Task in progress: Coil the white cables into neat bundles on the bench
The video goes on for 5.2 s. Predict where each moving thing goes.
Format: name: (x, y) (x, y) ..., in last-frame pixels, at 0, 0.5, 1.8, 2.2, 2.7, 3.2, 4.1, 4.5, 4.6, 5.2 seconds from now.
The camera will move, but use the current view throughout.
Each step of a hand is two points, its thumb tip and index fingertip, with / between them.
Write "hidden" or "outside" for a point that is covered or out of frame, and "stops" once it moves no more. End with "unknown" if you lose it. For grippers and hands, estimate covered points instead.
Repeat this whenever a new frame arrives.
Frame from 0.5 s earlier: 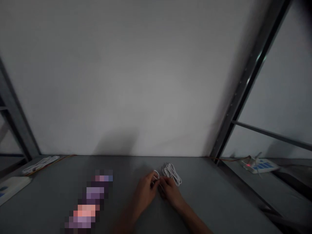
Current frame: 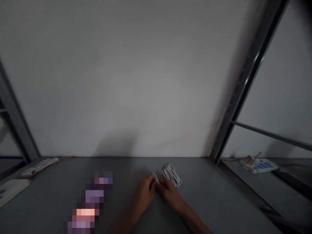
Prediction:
white charging cable: (156, 179) (154, 188) (155, 180) (154, 183) (156, 188) (154, 189) (144, 182) stops
left hand: (155, 181)/(157, 187) (152, 180)/(156, 182) (159, 182)/(155, 175) (157, 185)/(153, 175) (158, 182)/(153, 186) (154, 177)/(152, 186) (143, 171)/(142, 177) stops
right hand: (153, 182)/(155, 193) (153, 183)/(158, 196) (158, 178)/(160, 183) (154, 181)/(158, 188) (155, 180)/(161, 189) (153, 181)/(155, 191) (154, 181)/(153, 184) (155, 178)/(158, 184) (155, 178)/(158, 186) (159, 180)/(160, 184)

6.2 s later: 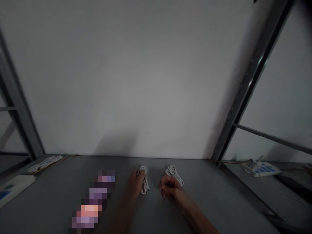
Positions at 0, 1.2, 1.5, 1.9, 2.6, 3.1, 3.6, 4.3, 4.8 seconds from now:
white charging cable: (144, 181) (141, 178) (141, 178) (142, 178) (144, 177) (153, 178) (155, 180) stops
left hand: (143, 170)/(143, 176) (139, 169)/(140, 175) (138, 168)/(139, 174) (140, 168)/(141, 174) (143, 167)/(142, 173) (155, 172)/(150, 174) (159, 179)/(155, 171) (158, 176)/(153, 175) (158, 176)/(156, 176)
right hand: (161, 185)/(163, 189) (152, 196)/(150, 180) (150, 201)/(148, 181) (145, 203)/(146, 183) (147, 193)/(143, 177) (153, 179)/(148, 184) (157, 176)/(156, 178) (158, 175)/(157, 176) (158, 176)/(159, 173)

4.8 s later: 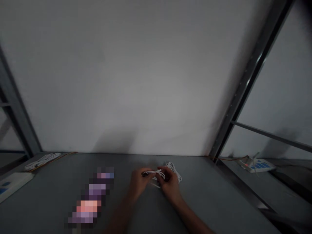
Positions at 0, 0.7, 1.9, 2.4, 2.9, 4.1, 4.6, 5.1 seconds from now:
left hand: (155, 173)/(154, 172) (152, 166)/(152, 172) (154, 167)/(151, 175) (150, 164)/(148, 171) (155, 169)/(153, 172) (156, 169)/(151, 176) (154, 168)/(150, 173) (151, 168)/(149, 171)
right hand: (156, 172)/(156, 169) (153, 176)/(153, 172) (160, 168)/(160, 172) (152, 174)/(154, 174) (155, 170)/(154, 176) (152, 176)/(156, 177) (156, 172)/(158, 176) (158, 172)/(157, 175)

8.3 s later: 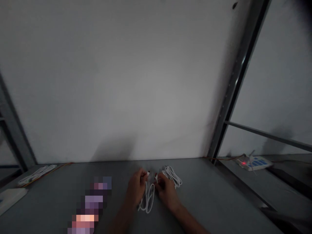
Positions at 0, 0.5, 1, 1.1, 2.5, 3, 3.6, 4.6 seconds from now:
white charging cable: (149, 196) (152, 196) (149, 194) (149, 194) (148, 196) (147, 193) (151, 202) (151, 190)
right hand: (157, 185)/(155, 181) (156, 181)/(153, 183) (157, 183)/(150, 184) (157, 184)/(150, 183) (154, 185)/(152, 184) (154, 194)/(151, 180) (159, 190)/(154, 189) (148, 185)/(146, 187)

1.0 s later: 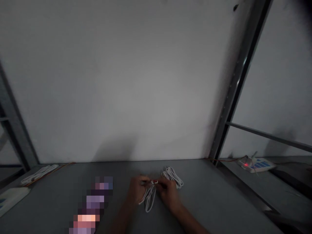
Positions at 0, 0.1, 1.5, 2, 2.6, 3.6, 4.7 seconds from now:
white charging cable: (150, 195) (149, 195) (148, 197) (148, 194) (151, 203) (151, 191) (149, 188)
left hand: (150, 183)/(152, 185) (151, 183)/(153, 185) (152, 180)/(151, 182) (147, 175)/(144, 187) (152, 191)/(148, 193) (149, 176)/(147, 183) unknown
right hand: (157, 184)/(151, 184) (157, 185)/(150, 184) (155, 185)/(152, 185) (155, 194)/(151, 181) (160, 191)/(155, 190) (149, 185)/(147, 188) (154, 175)/(152, 188)

